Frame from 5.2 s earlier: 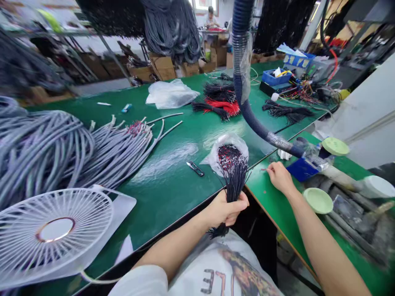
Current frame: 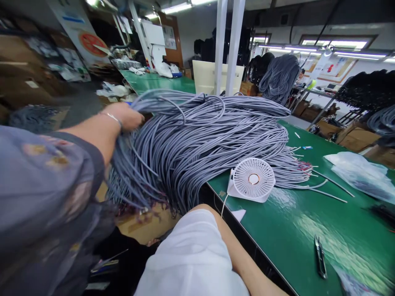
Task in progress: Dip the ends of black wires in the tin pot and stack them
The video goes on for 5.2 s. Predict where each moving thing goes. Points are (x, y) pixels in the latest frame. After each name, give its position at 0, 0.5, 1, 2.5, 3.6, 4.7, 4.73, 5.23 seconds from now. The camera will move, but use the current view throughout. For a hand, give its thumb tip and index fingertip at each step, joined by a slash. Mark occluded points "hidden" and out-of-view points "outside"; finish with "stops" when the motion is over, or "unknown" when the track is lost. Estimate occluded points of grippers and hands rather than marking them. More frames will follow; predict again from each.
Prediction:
bundle of black wires: hidden hidden (324, 279) outside outside outside outside outside

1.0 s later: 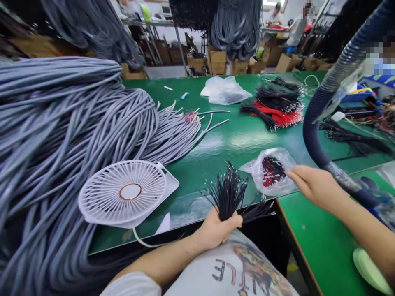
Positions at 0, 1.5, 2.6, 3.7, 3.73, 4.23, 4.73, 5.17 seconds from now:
bundle of black wires: (227, 200) (250, 203) (265, 206) (263, 211) (263, 212) (270, 271) (243, 212) (246, 207)
left hand: (241, 217)/(231, 229) (266, 219)/(258, 228) (281, 226)/(278, 233) (282, 231)/(275, 239) (282, 233)/(275, 241) outside (256, 232)/(250, 244) (260, 226)/(255, 236)
right hand: (283, 174)/(283, 176) (295, 223)/(290, 224) (289, 224)/(281, 226) (291, 232)/(292, 235) (292, 235)/(294, 239) outside (310, 201)/(314, 218) (297, 211)/(289, 211)

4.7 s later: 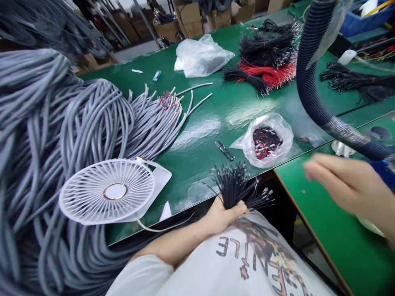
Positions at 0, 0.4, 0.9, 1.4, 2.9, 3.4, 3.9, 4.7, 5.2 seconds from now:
bundle of black wires: (233, 189) (236, 184) (245, 187) (233, 184) (237, 182) (240, 183) (239, 182) (241, 181) (250, 187)
left hand: (245, 207)/(244, 217) (250, 200)/(249, 209) (255, 202)/(254, 215) (243, 199)/(243, 209) (251, 201)/(250, 207) (255, 202)/(253, 208) (254, 201)/(252, 208) (255, 198)/(246, 207) (264, 206)/(264, 209)
right hand: (302, 167)/(308, 184) (287, 180)/(278, 181) (276, 196)/(277, 199) unknown

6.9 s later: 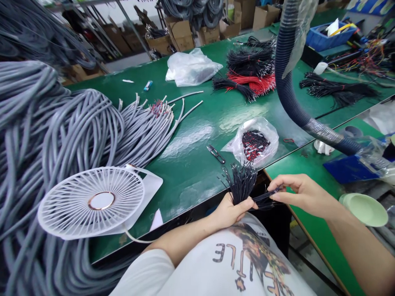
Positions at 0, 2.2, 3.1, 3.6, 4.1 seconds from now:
bundle of black wires: (242, 187) (216, 184) (229, 186) (247, 197) (235, 189)
single black wire: hidden (191, 105) (190, 149) stops
left hand: (254, 200)/(256, 210) (223, 198)/(232, 205) (234, 202)/(239, 211) (254, 220)/(254, 220) (242, 202)/(245, 212)
right hand: (270, 196)/(270, 195) (210, 83)/(214, 86) (258, 177)/(249, 180) (265, 195)/(270, 203) (252, 156)/(257, 164)

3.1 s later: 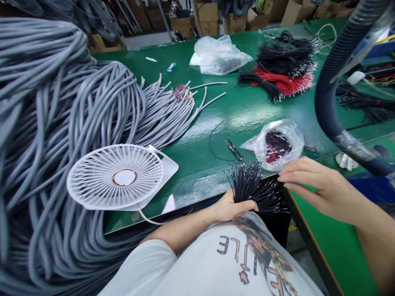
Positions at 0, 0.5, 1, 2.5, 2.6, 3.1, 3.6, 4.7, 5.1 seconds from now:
bundle of black wires: (249, 186) (270, 200) (256, 190) (239, 178) (240, 178) (249, 180) (246, 176) (255, 179) (260, 181)
left hand: (256, 203)/(256, 212) (277, 225)/(271, 224) (265, 205)/(263, 215) (250, 192)/(251, 200) (252, 192)/(252, 200) (262, 195)/(260, 202) (259, 191)/(258, 197) (270, 195)/(267, 201) (275, 197)/(275, 197)
right hand: (291, 184)/(281, 185) (293, 202)/(293, 211) (284, 160)/(286, 169) (290, 135)/(283, 137) (288, 140)/(280, 136) (277, 174)/(282, 184) (279, 175)/(274, 176) (275, 190)/(269, 189) (300, 204)/(293, 195)

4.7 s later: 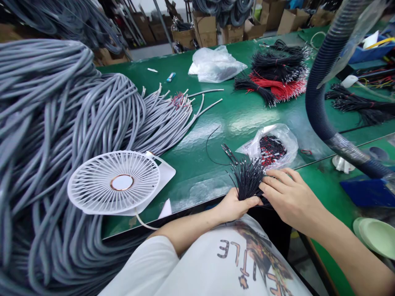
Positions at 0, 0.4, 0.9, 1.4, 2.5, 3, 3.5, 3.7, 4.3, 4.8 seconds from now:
bundle of black wires: (248, 183) (253, 185) (253, 185) (259, 185) (248, 188) (260, 194) (258, 187) (263, 192) (253, 187) (249, 185)
left hand: (261, 199)/(261, 205) (267, 200)/(269, 201) (265, 199)/(267, 202) (264, 195)/(267, 201) (265, 207)/(267, 205) (274, 215)/(276, 215) (268, 205)/(272, 210) (274, 211)/(273, 216) (267, 199)/(268, 205) (261, 198)/(261, 205)
right hand: (267, 193)/(261, 193) (292, 207)/(284, 199) (313, 216)/(311, 211) (303, 213)/(303, 209) (336, 233)/(339, 232) (280, 216)/(274, 202) (287, 213)/(278, 210) (292, 206)/(291, 206) (279, 192)/(276, 198) (281, 171)/(283, 177)

